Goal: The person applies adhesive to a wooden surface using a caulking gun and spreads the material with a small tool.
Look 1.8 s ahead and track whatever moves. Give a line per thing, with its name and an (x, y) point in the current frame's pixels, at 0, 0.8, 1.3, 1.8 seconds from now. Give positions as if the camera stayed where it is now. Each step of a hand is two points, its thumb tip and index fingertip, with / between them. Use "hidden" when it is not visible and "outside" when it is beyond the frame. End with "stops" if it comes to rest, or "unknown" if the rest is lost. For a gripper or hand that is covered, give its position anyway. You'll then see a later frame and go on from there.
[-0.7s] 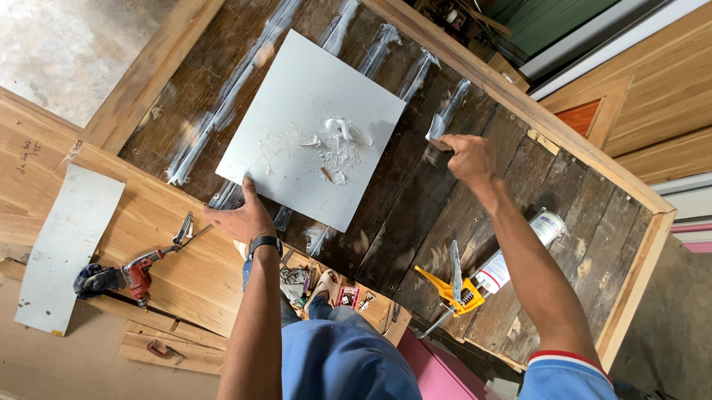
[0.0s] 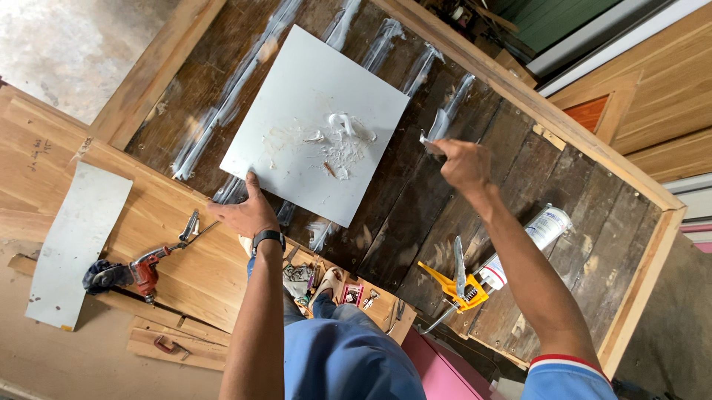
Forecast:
small putty scraper: (431, 143) (461, 103) (447, 111) (432, 135)
right hand: (451, 155)/(435, 151) (473, 109)/(459, 101) (462, 121)/(446, 115) (447, 144)/(428, 140)

